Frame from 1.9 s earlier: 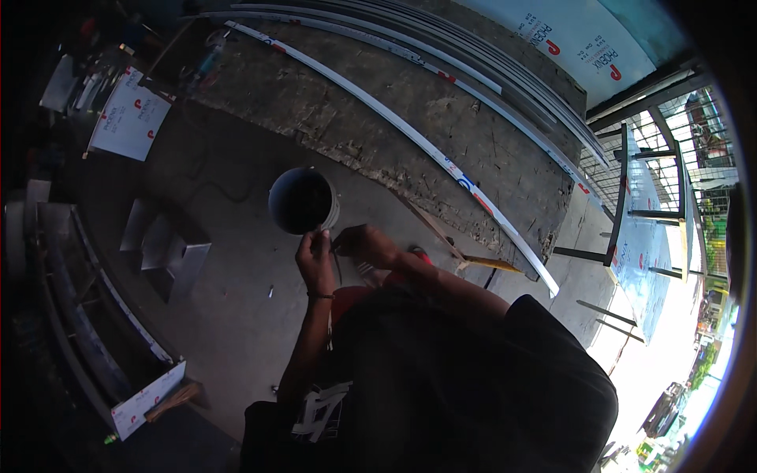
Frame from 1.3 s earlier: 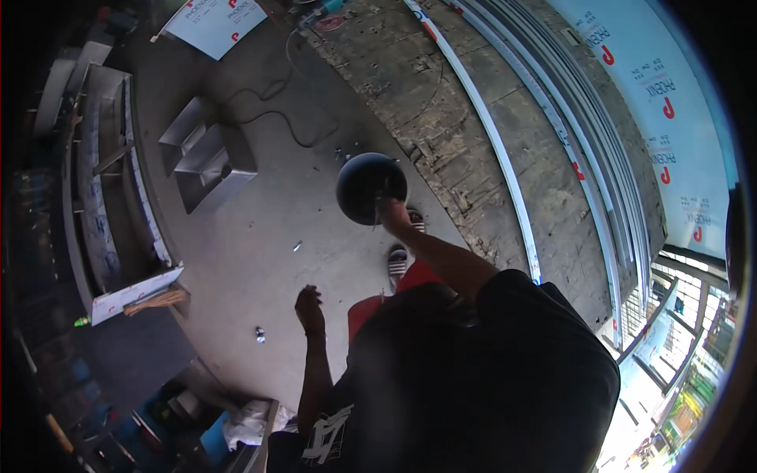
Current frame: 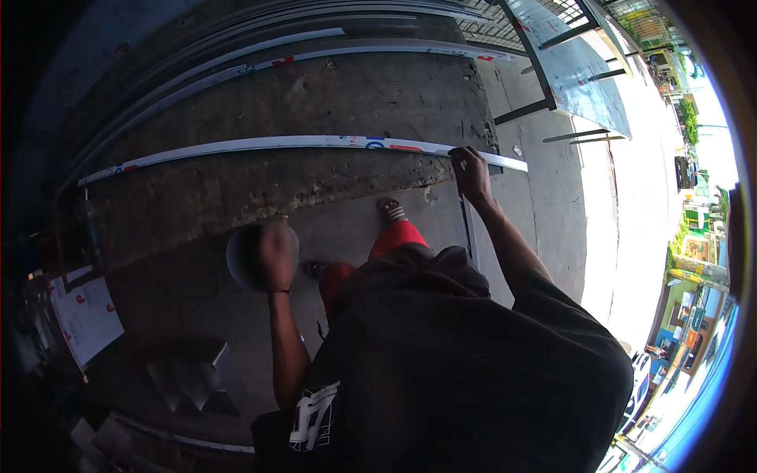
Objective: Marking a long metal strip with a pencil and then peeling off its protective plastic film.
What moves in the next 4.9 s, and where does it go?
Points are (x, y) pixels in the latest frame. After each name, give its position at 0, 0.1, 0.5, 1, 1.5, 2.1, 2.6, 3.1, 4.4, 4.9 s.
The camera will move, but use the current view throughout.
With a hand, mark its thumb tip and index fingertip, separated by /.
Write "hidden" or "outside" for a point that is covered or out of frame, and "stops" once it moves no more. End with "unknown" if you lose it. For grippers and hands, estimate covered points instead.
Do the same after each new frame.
long metal strip with white protective film: (313, 141) (304, 149) (297, 166) (312, 163) (304, 154) (320, 154) (323, 153) (334, 155) (312, 159) (318, 158)
small thin marking blade: (285, 219) (310, 207) (412, 165) (444, 158) hidden hidden hidden hidden (347, 163) (335, 163)
left hand: (283, 229)/(287, 231) (327, 197)/(328, 204) (411, 163)/(407, 172) (441, 154)/(437, 158) (453, 145)/(448, 140) (451, 151)/(451, 147) (451, 152)/(453, 149) (451, 152)/(453, 150) (346, 156)/(343, 157) (332, 153)/(329, 155)
right hand: (450, 153)/(449, 150) (457, 149)/(456, 146) (454, 154)/(452, 148) (456, 156)/(455, 148) (479, 153)/(479, 145) (491, 150)/(507, 144) (472, 165)/(503, 159) (470, 167)/(499, 161) (452, 159)/(456, 154) (451, 155)/(452, 153)

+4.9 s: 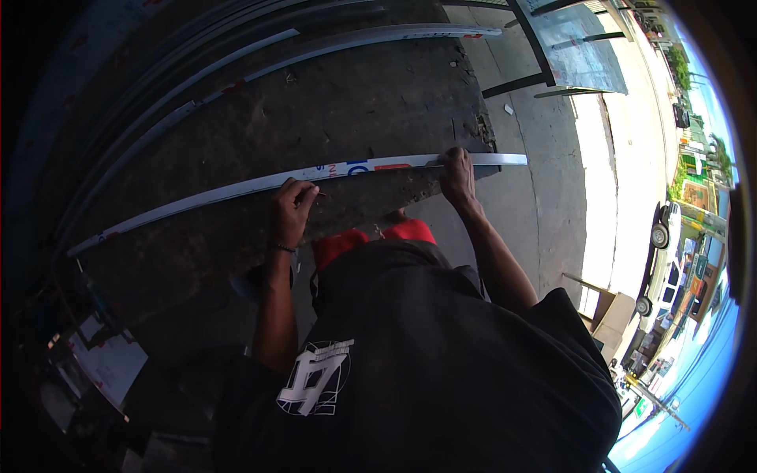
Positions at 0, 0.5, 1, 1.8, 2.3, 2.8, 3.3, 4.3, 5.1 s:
long metal strip with white protective film: (302, 175) (293, 177) (304, 177) (300, 179) (270, 185) (291, 180) (277, 189) (275, 174) (274, 175)
small thin marking blade: (321, 194) (351, 171) (407, 164) (383, 159) (367, 156) (238, 181) (357, 245) hidden hidden
scrap of white protective film: (396, 163) (396, 163) (415, 165) (387, 168) (368, 170) (230, 194) (247, 236) (267, 278) hidden
left hand: (316, 184)/(312, 186) (341, 160)/(347, 158) (408, 165)/(408, 157) (417, 161)/(420, 156) (361, 162)/(358, 158) (223, 172)/(231, 178) (342, 219)/(335, 214) (254, 287)/(252, 288) (276, 287)/(278, 288)
right hand: (445, 156)/(446, 152) (438, 160)/(440, 160) (437, 163)/(438, 160) (443, 184)/(439, 158) (447, 180)/(440, 159) (449, 179)/(441, 158) (369, 207)/(352, 187) (388, 151)/(387, 147) (400, 163)/(398, 148)

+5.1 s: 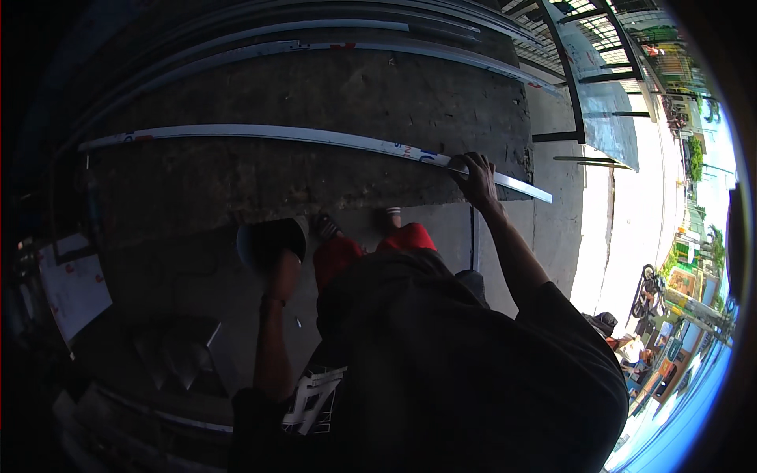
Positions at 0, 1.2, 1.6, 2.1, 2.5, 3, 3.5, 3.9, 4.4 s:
long metal strip with white protective film: (343, 140) (393, 157) (394, 154) (393, 155) (391, 156) (393, 158) (370, 148) (355, 147) (350, 144)
small thin marking blade: hidden (445, 152) (451, 149) (445, 153) (448, 154) (445, 153) (388, 182) (334, 270) (361, 338)
left hand: (296, 256)/(296, 257) (449, 152)/(440, 148) (453, 152)/(445, 148) (447, 155)/(439, 149) (451, 157)/(442, 150) (449, 156)/(439, 151) (394, 170)/(386, 173) (332, 255)/(330, 262) (348, 325)/(351, 330)
right hand: (457, 167)/(459, 154) (445, 177)/(447, 159) (446, 174)/(447, 158) (446, 174)/(449, 159) (444, 175)/(448, 159) (443, 177)/(448, 158) (437, 163)/(432, 154) (434, 156)/(428, 156) (435, 155)/(429, 154)

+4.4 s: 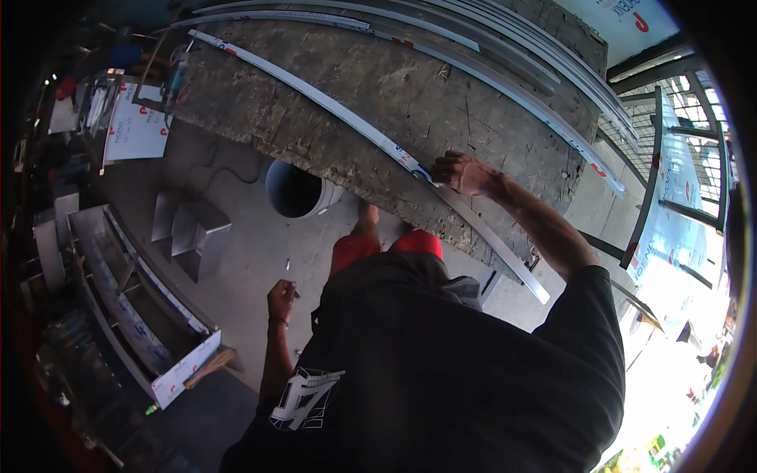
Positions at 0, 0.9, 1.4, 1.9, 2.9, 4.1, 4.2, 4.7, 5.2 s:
long metal strip with white protective film: (367, 130) (347, 118) (344, 112) (346, 114) (365, 114) (336, 108) (332, 111) (359, 123) (364, 121)
left hand: (293, 279)/(293, 285) (395, 171)/(392, 168) (377, 127)/(378, 136) (288, 175)/(288, 180) (294, 206)/(294, 207) (363, 156)/(368, 139) (385, 148)/(390, 135) (300, 173)/(301, 177) (273, 192)/(270, 194)
right hand: (443, 180)/(437, 176) (420, 157)/(417, 151) (416, 162)/(416, 153) (421, 172)/(425, 167) (433, 177)/(434, 174) (402, 149)/(395, 138) (399, 146)/(393, 136) (416, 160)/(417, 154) (420, 159)/(421, 157)

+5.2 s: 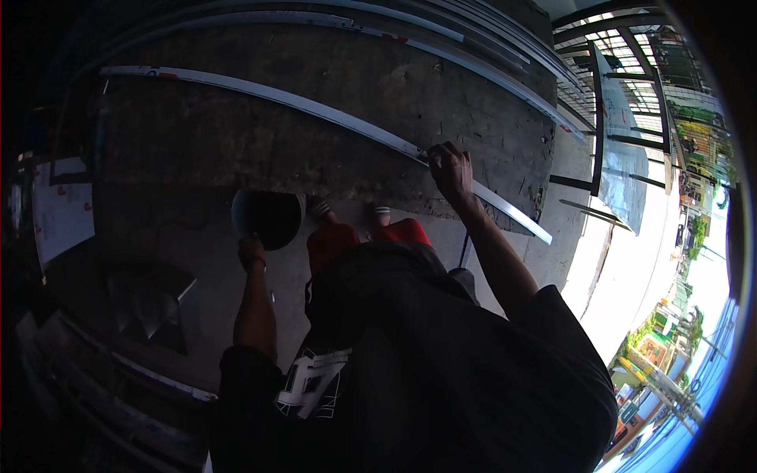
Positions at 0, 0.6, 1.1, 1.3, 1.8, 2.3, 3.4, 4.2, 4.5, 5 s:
long metal strip with white protective film: (361, 127) (362, 134) (358, 138) (357, 138) (354, 136) (355, 138) (352, 136) (353, 135) (347, 132) (354, 135)
left hand: (252, 230)/(247, 234) (393, 162)/(388, 160) (413, 156)/(407, 150) (408, 156)/(401, 148) (407, 149)/(403, 146) (405, 152)/(399, 147) (397, 152)/(393, 149) (401, 153)/(399, 148) (394, 148)/(392, 142) (402, 153)/(399, 147)
right hand: (432, 155)/(432, 153) (435, 159)/(435, 155) (457, 178)/(461, 168) stops

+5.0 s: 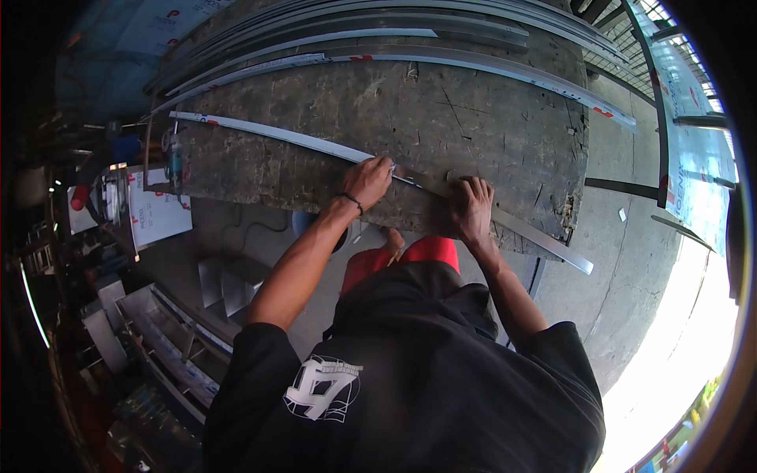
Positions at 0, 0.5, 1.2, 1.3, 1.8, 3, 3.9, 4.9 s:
small thin marking blade: (392, 169) (399, 206) hidden hidden hidden (350, 203) (394, 179) (392, 176)
left hand: (390, 169)/(387, 163) (409, 206)/(399, 204) (382, 209)/(381, 213) (375, 211)/(375, 214) (327, 225)/(327, 228) (338, 204)/(339, 204) (400, 177)/(403, 182) (398, 176)/(402, 182)
right hand: (452, 192)/(454, 181) (413, 210)/(409, 201) (387, 215)/(383, 187) (378, 217)/(375, 190) (348, 217)/(346, 199) (407, 176)/(408, 157) (411, 182)/(414, 161) (417, 183)/(419, 160)

